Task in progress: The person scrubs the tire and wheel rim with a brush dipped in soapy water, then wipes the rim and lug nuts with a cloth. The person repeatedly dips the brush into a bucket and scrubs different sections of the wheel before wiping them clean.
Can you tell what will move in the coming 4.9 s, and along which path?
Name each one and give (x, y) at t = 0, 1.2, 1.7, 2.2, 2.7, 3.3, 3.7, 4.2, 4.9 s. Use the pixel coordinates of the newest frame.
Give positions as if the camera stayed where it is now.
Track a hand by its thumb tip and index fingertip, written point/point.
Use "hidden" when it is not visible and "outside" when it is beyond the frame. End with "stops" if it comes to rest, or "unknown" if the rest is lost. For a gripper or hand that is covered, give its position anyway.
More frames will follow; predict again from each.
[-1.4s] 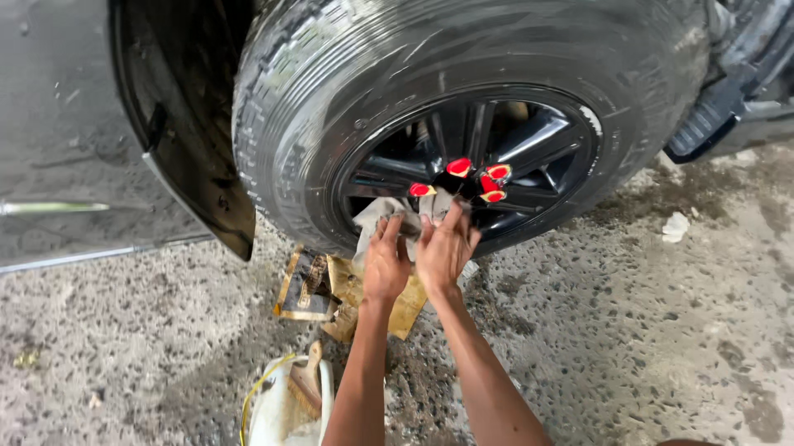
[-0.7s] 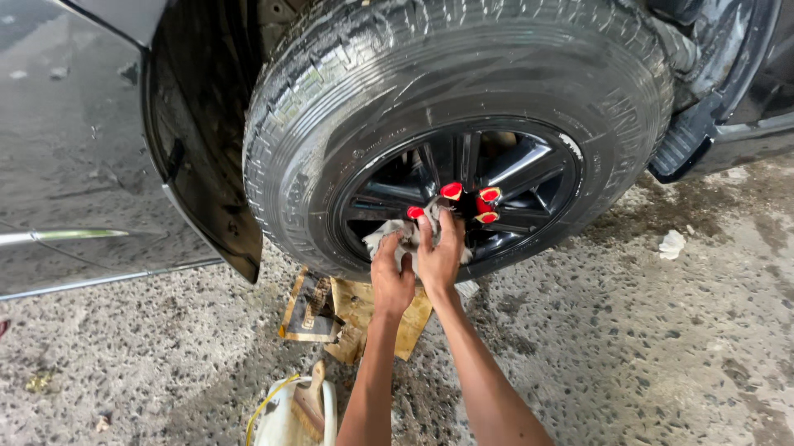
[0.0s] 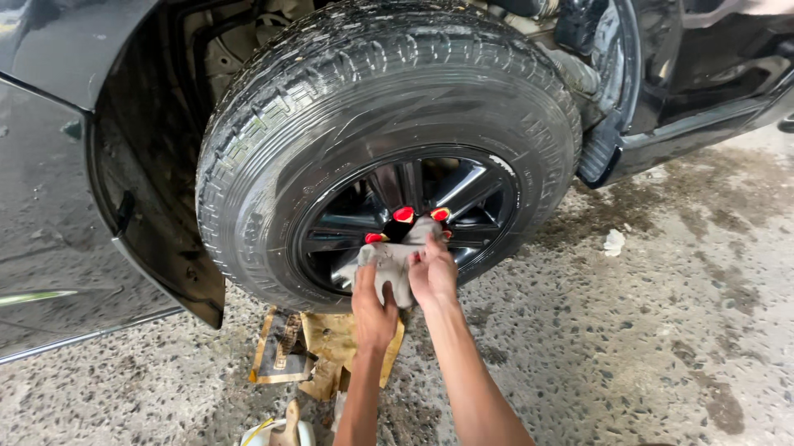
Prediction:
grey cloth: (396, 263) (457, 255) (465, 253) (459, 242) (407, 217) (386, 211) (345, 248) (360, 225) (350, 239)
left hand: (386, 284)/(382, 257) (461, 258)/(454, 242) (464, 253)/(454, 239) (402, 260)/(402, 266) (406, 234)/(378, 203) (353, 248)/(336, 253) (334, 258)/(333, 259) (342, 257)/(335, 251) (340, 283)/(334, 265)
right hand: (429, 227)/(434, 235) (487, 244)/(501, 251) (486, 245)/(505, 249) (465, 246)/(486, 233) (423, 219)/(431, 234) (331, 212)/(355, 216) (279, 257)/(317, 234) (322, 242)/(334, 227) (341, 267)/(328, 250)

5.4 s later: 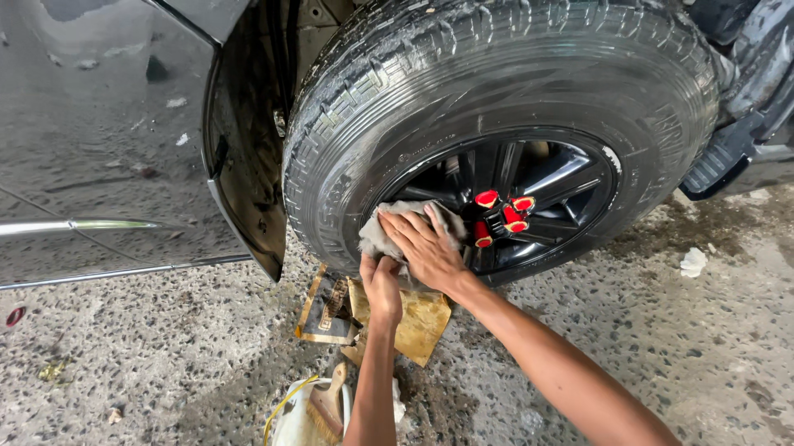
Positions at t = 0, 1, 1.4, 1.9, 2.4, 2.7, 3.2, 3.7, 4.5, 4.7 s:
grey cloth: (407, 228) (441, 246) (400, 264) (363, 252) (382, 297) (394, 271) (383, 291) (479, 286) (480, 271) (484, 263)
left hand: (396, 262)/(394, 251) (412, 259)/(406, 229) (374, 307)/(369, 287) (323, 314)/(329, 283) (344, 323)/(362, 305) (347, 308)/(359, 277) (348, 314)/(365, 297) (438, 329)/(451, 312) (447, 304)/(460, 270) (450, 309)/(462, 277)
right hand: (405, 242)/(380, 216) (476, 231)/(485, 235) (421, 245)/(427, 238) (359, 251)/(364, 231) (408, 284)/(403, 279) (404, 265)/(419, 248) (411, 283)/(407, 277) (499, 272)/(503, 263) (507, 266)/(513, 252) (510, 262)/(509, 235)

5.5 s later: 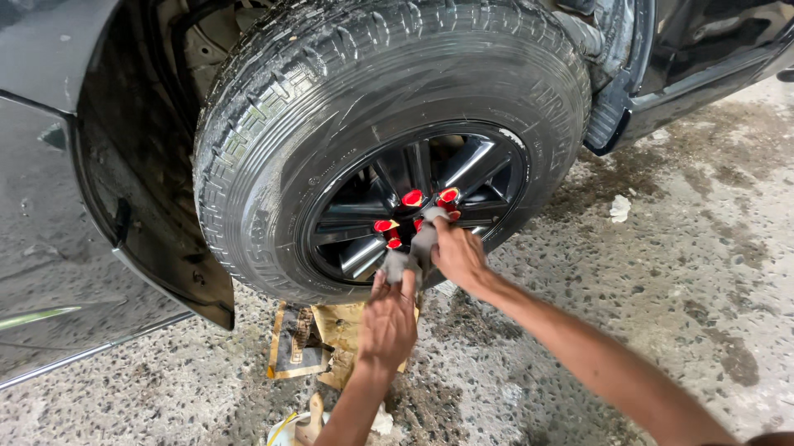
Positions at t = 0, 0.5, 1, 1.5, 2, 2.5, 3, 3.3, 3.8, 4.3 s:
grey cloth: (417, 245) (407, 239) (399, 229) (394, 236) (401, 245) (432, 186) (348, 216) (342, 239) (341, 242) (279, 305)
left hand: (391, 305)/(408, 273) (386, 316)/(384, 276) (341, 323)/(344, 295) (316, 340)/(326, 319) (322, 343)/(327, 319) (324, 345)/(320, 324) (314, 349)/(314, 331) (317, 342)/(299, 332) (312, 351)/(321, 330) (217, 300)/(302, 258)
right hand: (440, 243)/(438, 225) (394, 233)/(397, 246) (414, 199)/(421, 203) (405, 212)/(409, 198) (403, 226)/(394, 215) (438, 157)/(428, 150) (329, 233)/(336, 204) (341, 254)/(342, 253) (353, 254)/(337, 242) (302, 338)/(279, 309)

